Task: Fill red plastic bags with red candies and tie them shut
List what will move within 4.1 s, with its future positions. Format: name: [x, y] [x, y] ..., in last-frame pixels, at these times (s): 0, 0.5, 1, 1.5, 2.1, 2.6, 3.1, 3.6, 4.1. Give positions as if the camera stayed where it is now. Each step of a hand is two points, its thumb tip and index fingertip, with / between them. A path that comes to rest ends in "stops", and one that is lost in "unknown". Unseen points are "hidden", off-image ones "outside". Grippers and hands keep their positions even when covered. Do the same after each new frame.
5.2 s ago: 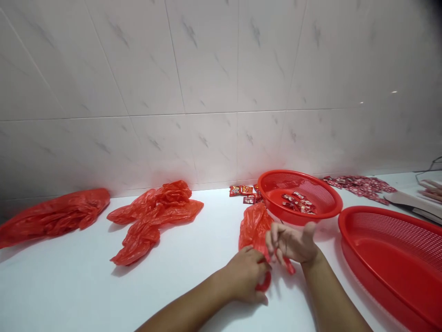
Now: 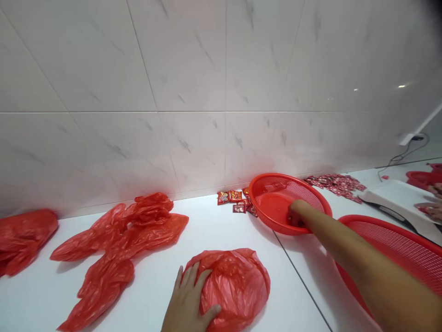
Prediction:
red plastic bag: [231, 286] [229, 287] [227, 288] [216, 299] [213, 313] outside outside outside outside
handful of small red candies: [294, 218] [285, 196] [217, 278] [210, 299] [220, 310] hidden hidden hidden hidden
left hand: [213, 304]/[211, 271] [214, 305]/[212, 271] [216, 317]/[208, 273] [191, 307]/[192, 299] outside/[144, 305] outside/[101, 280] outside outside outside
right hand: [285, 213]/[289, 213] [287, 208]/[292, 206] [218, 288]/[216, 286] [227, 293]/[228, 280] [290, 287]/[291, 294] [283, 296]/[285, 303] outside [220, 317]/outside outside

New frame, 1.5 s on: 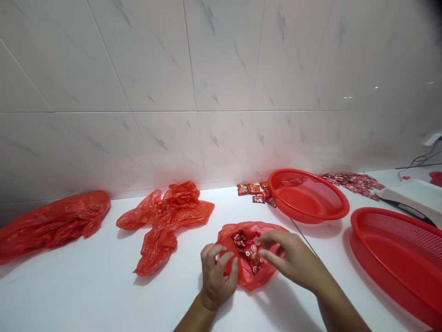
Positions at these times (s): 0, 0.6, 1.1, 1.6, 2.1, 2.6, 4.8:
red plastic bag: [250, 255] [254, 258] [258, 263] [297, 322] [278, 314] outside hidden
handful of small red candies: [249, 251] [260, 255] hidden hidden hidden hidden hidden
left hand: [230, 260]/[231, 254] [211, 265]/[202, 249] [205, 236]/[193, 215] [289, 263]/[301, 276] [272, 280]/[268, 266] [273, 270]/[280, 276] unknown
right hand: [263, 246]/[261, 240] [313, 247]/[312, 255] [314, 238]/[312, 249] [257, 292]/[255, 267] [273, 241]/[262, 262] [284, 281]/[275, 291] unknown

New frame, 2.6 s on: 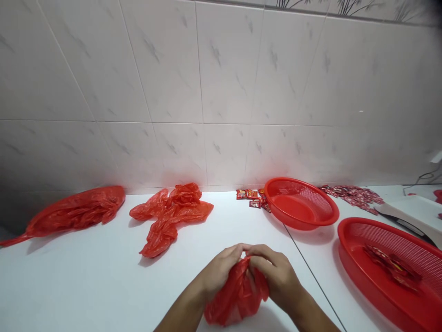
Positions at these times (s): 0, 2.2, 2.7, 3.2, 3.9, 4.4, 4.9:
red plastic bag: [160, 234] [160, 234] [160, 234] [160, 234] [199, 261] [226, 252] [233, 233]

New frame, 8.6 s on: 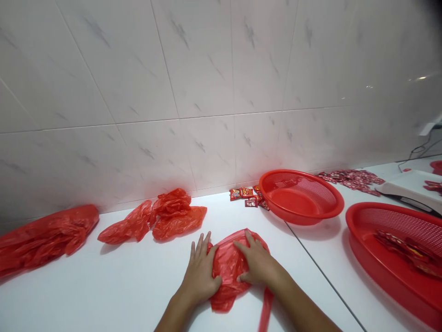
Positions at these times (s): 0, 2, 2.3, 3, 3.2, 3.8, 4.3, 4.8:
red plastic bag: [233, 266] hidden [241, 265] [245, 269] [245, 269] [246, 266] [246, 265] [239, 264]
handful of red candy packets: [409, 252] hidden hidden [302, 201] [249, 219] [239, 227] [238, 219] [219, 229]

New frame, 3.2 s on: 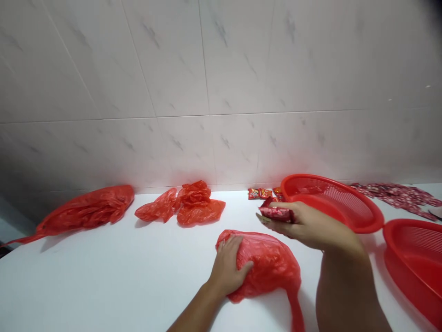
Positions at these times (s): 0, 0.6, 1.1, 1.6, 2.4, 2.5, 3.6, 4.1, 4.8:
red plastic bag: [261, 264] [263, 260] [263, 259] [257, 256] [265, 251] [265, 251] [266, 249] [266, 251] [260, 254]
handful of red candy packets: [276, 213] [262, 221] [261, 213] [240, 220] [272, 205] [276, 203] [257, 239] stops
left hand: [250, 263]/[242, 237] [247, 253]/[237, 229] [243, 247]/[244, 245] [238, 246]/[242, 250] [243, 255]/[250, 252] [245, 251]/[250, 249] [253, 267]/[258, 268] [248, 250]/[248, 240] [234, 240]/[233, 230]
right hand: [265, 221]/[273, 230] [256, 233]/[266, 236] [256, 223]/[260, 228] [239, 227]/[241, 233] [269, 213]/[282, 217] [273, 211]/[287, 217] [261, 211]/[261, 211] [270, 213]/[267, 206] [293, 271]/[301, 269]

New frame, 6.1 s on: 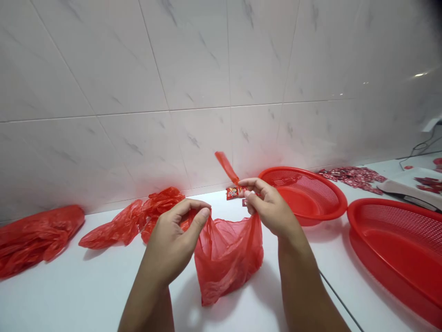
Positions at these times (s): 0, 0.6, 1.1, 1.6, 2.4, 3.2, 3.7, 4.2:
red plastic bag: [227, 258] [227, 245] [227, 261] [237, 246] [216, 262] [224, 269] [235, 219] [230, 250]
left hand: [209, 208]/[210, 210] [210, 213]/[213, 210] [210, 211]/[219, 204] [230, 240]/[216, 239] [213, 202]/[227, 208] [210, 204]/[206, 234] [179, 198]/[162, 221] [197, 199]/[198, 208]
right hand: [244, 190]/[238, 185] [245, 192]/[243, 203] [208, 225]/[212, 238] [218, 220]/[225, 233] [238, 222]/[210, 221] [229, 211]/[217, 223] [269, 183]/[261, 195] [248, 194]/[247, 207]

